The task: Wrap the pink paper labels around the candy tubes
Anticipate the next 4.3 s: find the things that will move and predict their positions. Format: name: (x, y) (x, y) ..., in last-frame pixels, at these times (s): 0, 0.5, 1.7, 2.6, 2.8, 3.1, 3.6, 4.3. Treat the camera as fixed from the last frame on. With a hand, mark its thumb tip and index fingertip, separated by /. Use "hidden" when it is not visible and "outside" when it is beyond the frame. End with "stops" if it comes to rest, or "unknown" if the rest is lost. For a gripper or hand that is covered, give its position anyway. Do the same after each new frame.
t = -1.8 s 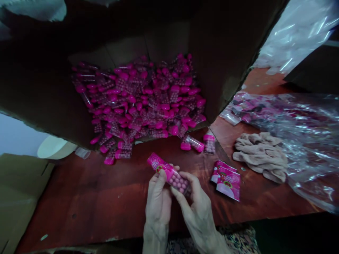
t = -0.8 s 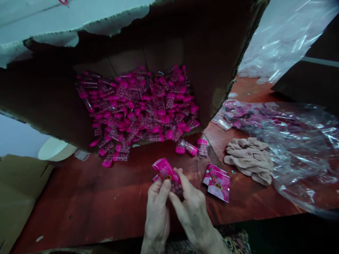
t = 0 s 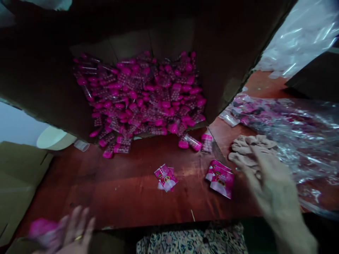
clear candy tube with pink cap: (193, 143) (193, 143) (193, 143) hidden hidden hidden (181, 175) (177, 184)
pink printed label sleeve: (166, 178) (166, 178) (160, 177) (145, 173) (147, 173) (149, 170) (149, 169) (161, 168)
left hand: (70, 222)/(84, 215) (144, 184)/(144, 182) (160, 179)/(159, 176) (143, 166)/(141, 171) (144, 166)/(143, 169) (145, 165)/(146, 167) (145, 163)/(146, 166) (166, 167)/(167, 165)
right hand: (229, 163)/(231, 149) (182, 171)/(184, 164) (167, 184)/(163, 191) (187, 157)/(180, 158) (180, 159)/(176, 157) (184, 165)/(177, 156) (177, 174)/(180, 170) (170, 184)/(173, 179)

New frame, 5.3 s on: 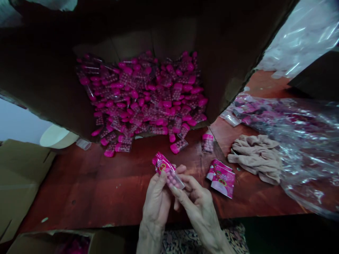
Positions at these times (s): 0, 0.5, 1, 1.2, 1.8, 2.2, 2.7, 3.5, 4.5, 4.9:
clear candy tube with pink cap: (172, 177) (161, 181) (67, 248) hidden hidden hidden hidden hidden hidden hidden
pink printed label sleeve: (166, 169) (160, 178) hidden hidden hidden hidden hidden hidden hidden hidden
clear candy tube with pink cap: (179, 146) (179, 146) (179, 146) (179, 146) (179, 146) (179, 146) (179, 154) (171, 177) stops
pink printed label sleeve: (167, 175) (167, 175) (167, 175) (164, 175) (162, 175) (163, 174) (151, 171) (159, 168) (162, 164) (162, 163)
left hand: (169, 169)/(178, 171) (161, 184)/(169, 183) (107, 203)/(112, 194) (141, 185)/(142, 180) (161, 173)/(160, 171) (156, 171)/(156, 172) (143, 163)/(144, 166) (152, 161)/(157, 164) (170, 170)/(175, 167) (167, 168)/(176, 167)
right hand: (172, 185)/(172, 180) (171, 189)/(178, 194) (234, 158)/(235, 155) (172, 174)/(173, 174) (169, 180)/(168, 178) (171, 175)/(167, 185) (185, 155)/(179, 150) (176, 178)/(173, 186) (176, 179)/(170, 183) (173, 185)/(169, 187)

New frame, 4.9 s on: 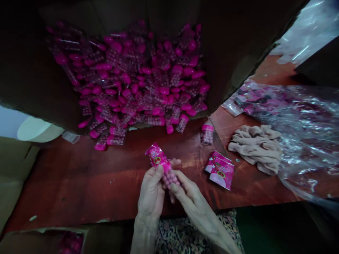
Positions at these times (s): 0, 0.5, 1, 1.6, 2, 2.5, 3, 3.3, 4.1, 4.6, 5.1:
clear candy tube with pink cap: (169, 176) (169, 173) (163, 177) (165, 184) (161, 185) (158, 191) (155, 188) (157, 188) (157, 185) (152, 189) (159, 181)
pink printed label sleeve: (158, 157) (158, 155) (154, 159) (155, 164) (148, 167) (146, 174) (144, 170) (148, 169) (146, 170) (142, 173) (146, 173)
left hand: (164, 163)/(173, 161) (156, 162)/(171, 160) (150, 163)/(167, 159) unknown
right hand: (170, 181)/(166, 183) (176, 178)/(167, 177) (169, 180)/(163, 189) (170, 194)/(163, 183) (164, 191)/(157, 194) (161, 194)/(153, 196) (159, 190)/(151, 192) (163, 191)/(154, 192) (161, 189)/(151, 184) (159, 188)/(151, 198) (154, 181)/(155, 188)

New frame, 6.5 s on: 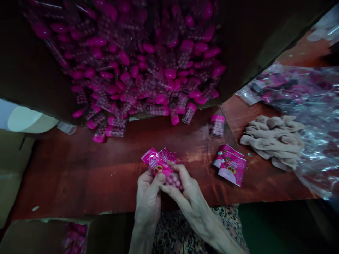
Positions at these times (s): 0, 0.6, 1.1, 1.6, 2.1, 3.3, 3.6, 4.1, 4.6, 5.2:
clear candy tube with pink cap: (171, 179) (170, 176) (170, 181) (162, 176) (161, 185) (173, 180) (180, 175) (185, 168) (180, 164) (175, 159)
pink printed label sleeve: (156, 163) (155, 160) (158, 165) (149, 157) (157, 160) (178, 159) (189, 156) (191, 146) (185, 143) (177, 141)
left hand: (165, 172)/(166, 169) (165, 169)/(170, 163) (166, 174)/(179, 170) (156, 172)/(164, 168) (154, 171)/(161, 173) (175, 182)/(178, 175) (180, 177)/(179, 164) (183, 173)/(187, 172) (179, 170)/(180, 168) (175, 166)/(175, 163)
right hand: (164, 183)/(166, 172) (171, 179)/(164, 177) (171, 183)/(163, 181) (178, 179)/(176, 165) (173, 181)/(165, 166) (170, 176)/(167, 171) (182, 170)/(180, 158) (195, 161)/(186, 152) (188, 157)/(178, 160) (177, 162)/(169, 156)

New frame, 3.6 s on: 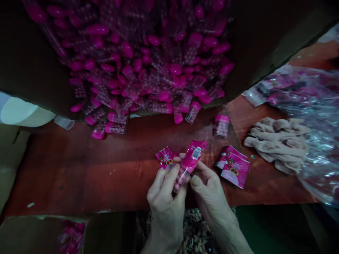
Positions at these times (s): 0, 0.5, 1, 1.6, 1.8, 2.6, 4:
clear candy tube with pink cap: (183, 176) (188, 169) (184, 165) (178, 159) (184, 155) (179, 171) (170, 170)
pink printed label sleeve: (193, 156) (195, 146) (190, 143) (180, 141) (176, 139) (163, 148) (153, 153)
left hand: (183, 178)/(182, 164) (187, 174)/(190, 172) (182, 171)/(183, 168) (177, 167)/(178, 163) (172, 162)/(177, 157) (166, 153)/(181, 157) (147, 158)/(159, 153)
right hand: (186, 171)/(183, 158) (199, 162)/(190, 152) (193, 158)/(181, 160) (180, 162)/(172, 155) (183, 163)/(177, 149) (179, 179)/(173, 172) (169, 175)/(167, 175)

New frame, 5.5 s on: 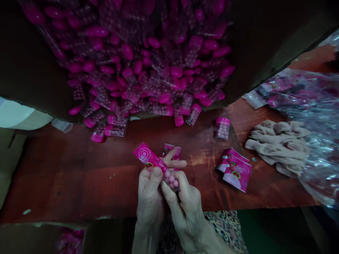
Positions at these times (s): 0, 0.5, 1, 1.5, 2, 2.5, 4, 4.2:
clear candy tube with pink cap: (168, 176) (165, 178) (166, 182) (166, 184) (168, 177) (173, 191) (164, 193) (167, 191)
pink printed label sleeve: (149, 158) (148, 159) (149, 163) (146, 164) (152, 160) (153, 169) (161, 167) (166, 166)
left hand: (160, 165)/(169, 162) (147, 165)/(165, 162) (155, 169)/(173, 171) (151, 171)/(166, 157) (146, 160)/(161, 159) (161, 176)/(173, 175) (157, 179)/(164, 179) (158, 175)/(168, 182)
right hand: (165, 186)/(162, 186) (162, 187)/(160, 184) (163, 189)/(159, 183) (163, 193)/(163, 169) (163, 186)/(162, 180) (163, 198)/(162, 205) (159, 174)/(154, 175) (168, 176)/(161, 173)

